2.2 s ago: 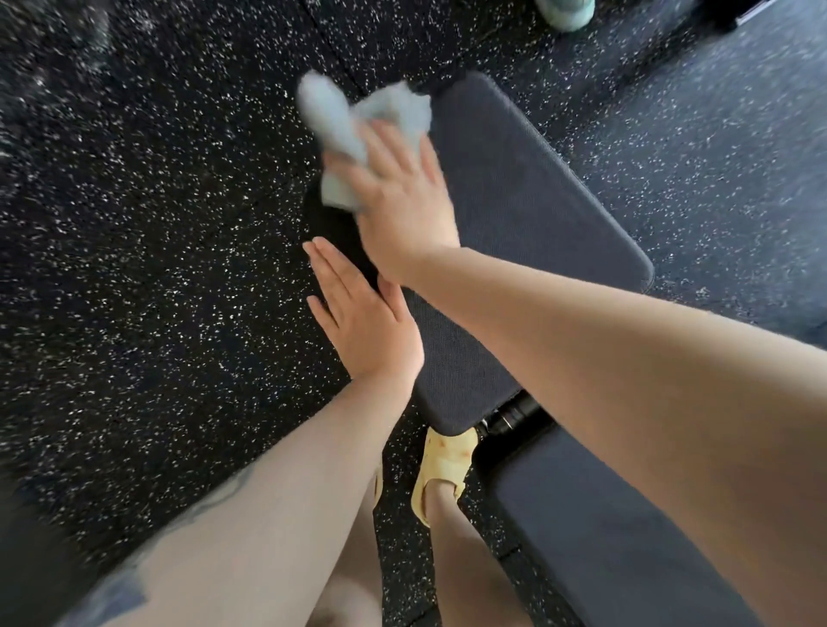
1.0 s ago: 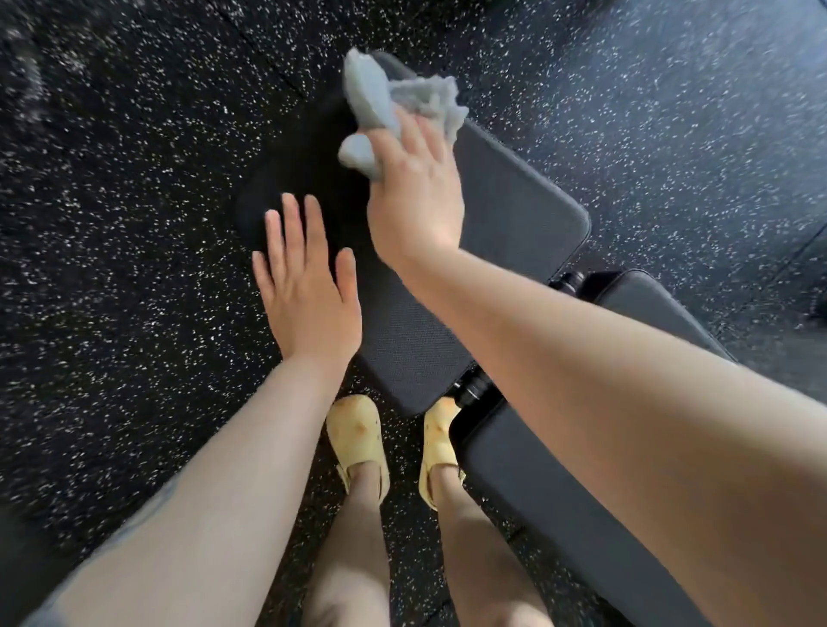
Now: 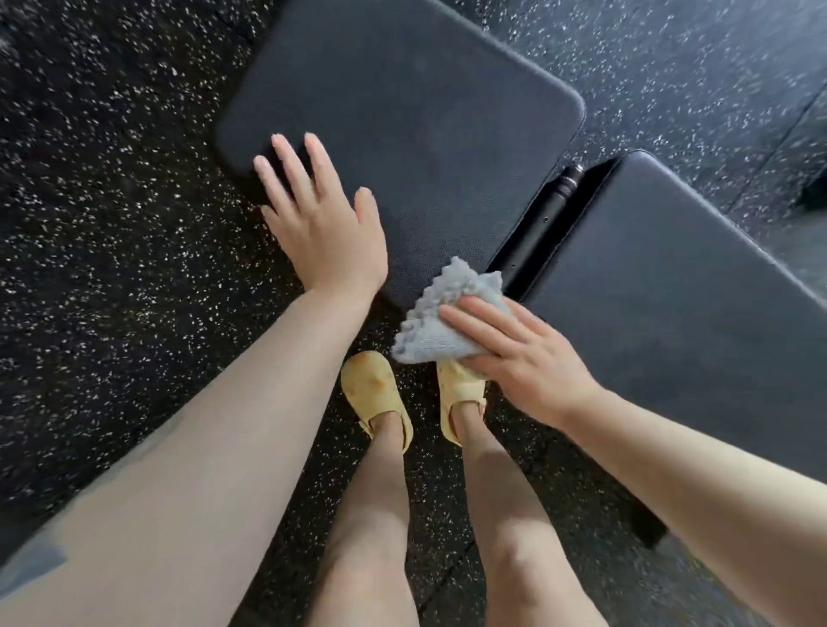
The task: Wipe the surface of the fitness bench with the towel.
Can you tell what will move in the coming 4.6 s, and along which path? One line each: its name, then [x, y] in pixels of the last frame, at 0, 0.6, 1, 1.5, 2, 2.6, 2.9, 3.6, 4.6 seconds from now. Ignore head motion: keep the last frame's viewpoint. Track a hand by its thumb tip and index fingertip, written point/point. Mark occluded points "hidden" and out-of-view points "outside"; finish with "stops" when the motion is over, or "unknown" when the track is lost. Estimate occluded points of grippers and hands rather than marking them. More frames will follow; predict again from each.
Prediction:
light gray towel: [446, 314] [707, 265] [725, 374] [815, 483] [805, 484] [825, 534] [776, 411] outside [744, 286]
left hand: [356, 189]/[301, 137] [491, 253]/[476, 195] [559, 316]/[567, 262] [659, 383]/[669, 331] [747, 452]/[765, 407] [752, 453]/[771, 410] [740, 423]/[763, 376] [685, 258]/[673, 204] [689, 260]/[697, 207]
right hand: [482, 355]/[451, 355] [661, 313]/[670, 263] [678, 403]/[696, 363] [759, 469]/[784, 450] [759, 504]/[779, 477] [801, 555]/outside [751, 459]/[755, 425] [800, 286]/[793, 266] [726, 332]/[718, 310]

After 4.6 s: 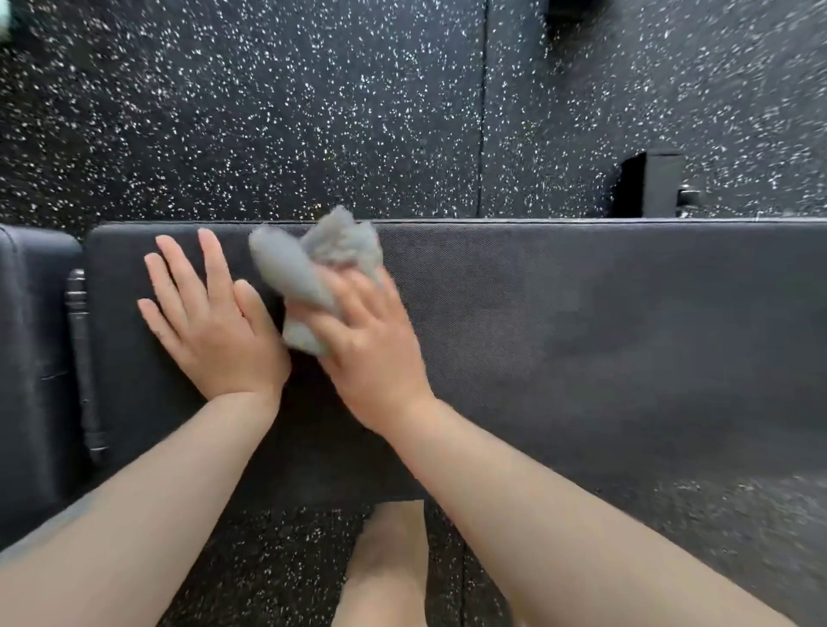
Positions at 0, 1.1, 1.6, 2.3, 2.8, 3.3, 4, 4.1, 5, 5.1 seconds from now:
light gray towel: [317, 268] outside outside outside outside outside outside outside outside outside
left hand: [229, 290]/[194, 237] [688, 371]/[704, 317] outside outside outside outside outside/[823, 311] outside/[825, 311] outside outside
right hand: [330, 326]/[313, 307] [824, 438]/outside outside outside outside outside outside outside outside outside

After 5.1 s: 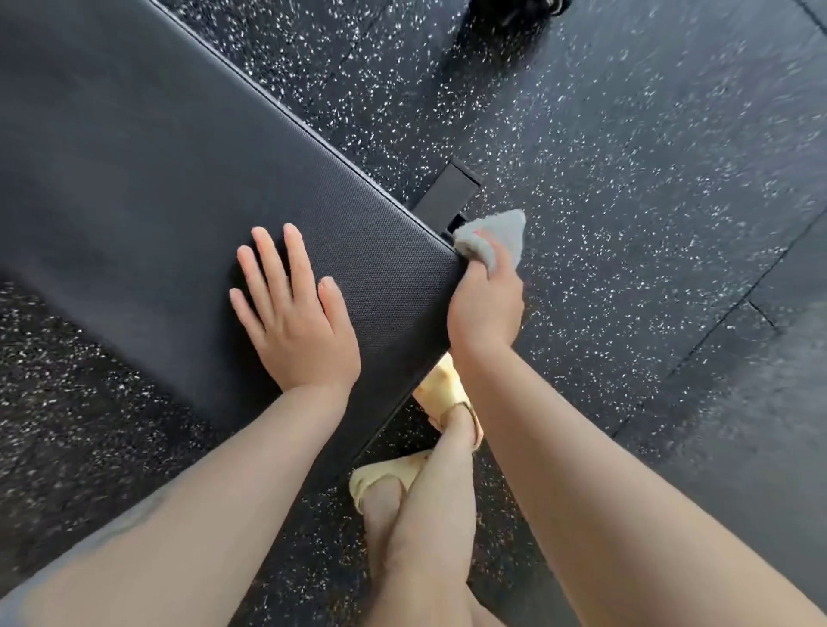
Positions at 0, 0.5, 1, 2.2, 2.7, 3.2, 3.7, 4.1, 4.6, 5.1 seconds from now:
light gray towel: [492, 238] [411, 189] [423, 191] [309, 103] [307, 86] [211, 21] outside outside outside outside
left hand: [320, 281]/[282, 232] [324, 249]/[271, 213] [153, 97]/[91, 66] [166, 99]/[102, 74] [164, 95]/[109, 77] [100, 47]/[50, 23] outside outside outside outside
right hand: [483, 263]/[468, 232] [425, 227]/[418, 193] [427, 220]/[416, 229] [318, 139]/[289, 127] [297, 110]/[285, 107] [198, 23]/[205, 54] outside outside outside outside

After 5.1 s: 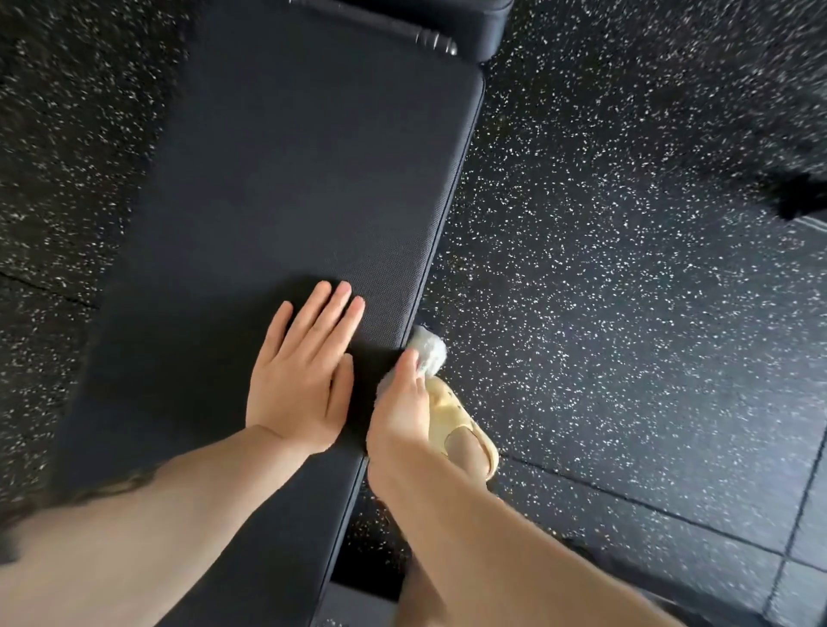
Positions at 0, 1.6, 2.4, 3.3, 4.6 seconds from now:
light gray towel: [421, 356] hidden outside outside outside
left hand: [339, 351]/[351, 296] [467, 4]/outside outside outside/[251, 5] outside

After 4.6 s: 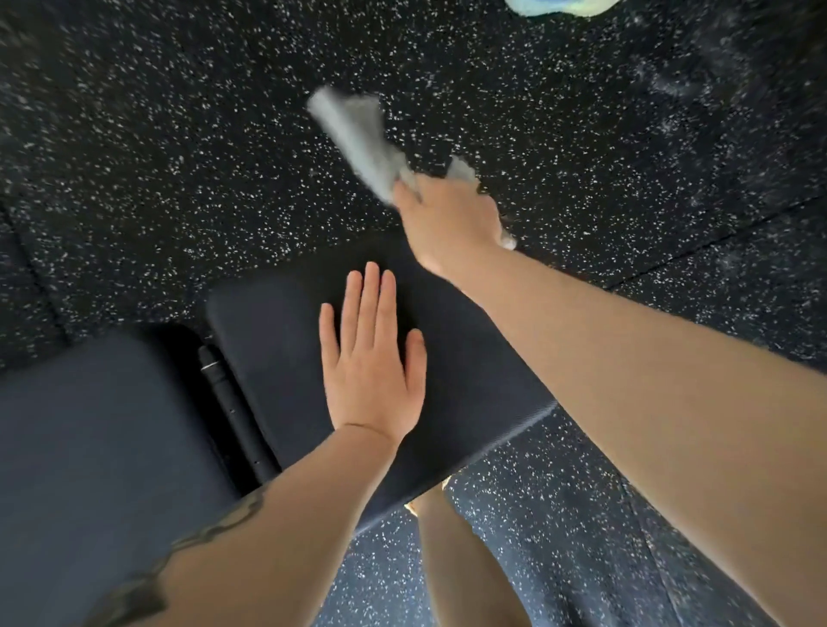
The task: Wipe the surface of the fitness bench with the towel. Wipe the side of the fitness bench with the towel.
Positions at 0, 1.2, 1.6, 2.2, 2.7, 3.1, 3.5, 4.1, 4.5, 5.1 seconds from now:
light gray towel: [381, 158] [122, 300] [175, 481] outside outside outside outside outside outside outside
left hand: [404, 327]/[378, 274] outside outside outside/[246, 626] outside outside outside outside outside outside
right hand: [411, 190]/[403, 188] [129, 300]/[171, 309] [172, 536]/[140, 505] outside outside outside outside outside outside outside

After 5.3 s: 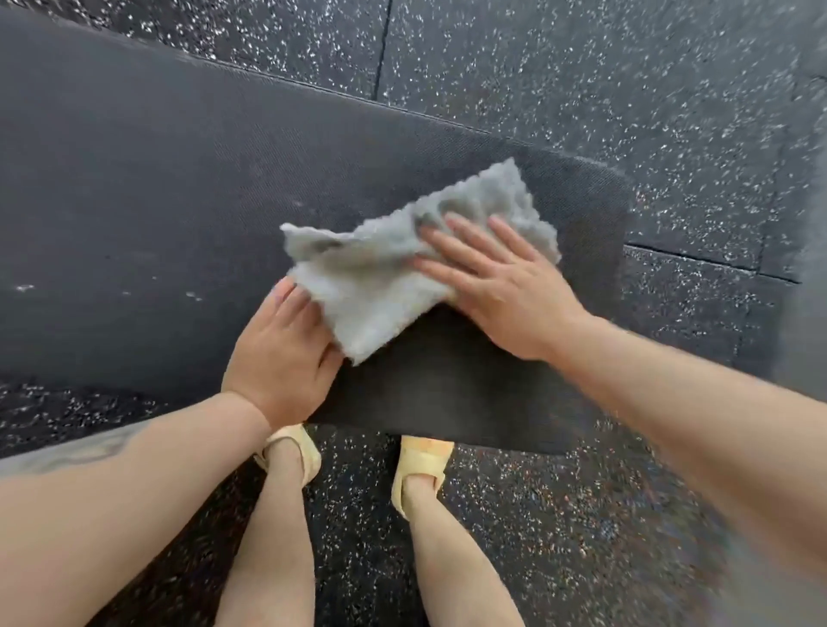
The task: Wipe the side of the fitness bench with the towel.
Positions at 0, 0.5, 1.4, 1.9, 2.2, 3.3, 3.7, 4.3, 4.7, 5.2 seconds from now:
light gray towel: [416, 256] [400, 261] [420, 316] [449, 299] [403, 238] [160, 266] [190, 262] [227, 225] [186, 152] [113, 138]
left hand: [342, 327]/[347, 287] [297, 338]/[260, 283] [273, 352]/[253, 289] [272, 350]/[248, 287] [261, 352]/[239, 288] [77, 285]/[70, 233] [99, 280]/[86, 229] [59, 281]/[35, 231] [16, 336]/outside outside
right hand: [450, 288]/[422, 248] [440, 284]/[410, 240] [468, 280]/[531, 217] [499, 290]/[493, 267] [382, 308]/[388, 256] [133, 328]/[114, 278] [169, 321]/[141, 267] [248, 261]/[206, 229] [212, 195]/[170, 165] [113, 202]/[84, 138]

